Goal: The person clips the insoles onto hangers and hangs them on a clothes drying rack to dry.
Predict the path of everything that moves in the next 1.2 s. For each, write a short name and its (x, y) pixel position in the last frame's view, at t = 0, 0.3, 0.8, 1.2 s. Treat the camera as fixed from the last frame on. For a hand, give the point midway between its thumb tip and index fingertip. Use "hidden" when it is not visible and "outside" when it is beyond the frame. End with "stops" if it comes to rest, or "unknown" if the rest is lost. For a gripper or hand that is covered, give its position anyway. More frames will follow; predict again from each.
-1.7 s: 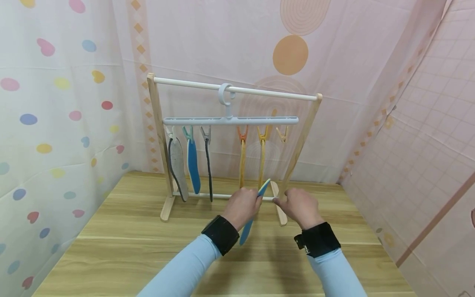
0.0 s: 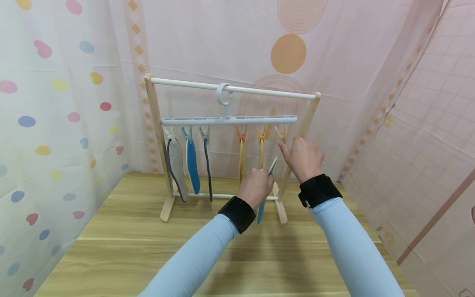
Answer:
left hand: (257, 179) (259, 175) (262, 173) (264, 172)
right hand: (276, 150) (271, 144) (268, 139) (267, 132)

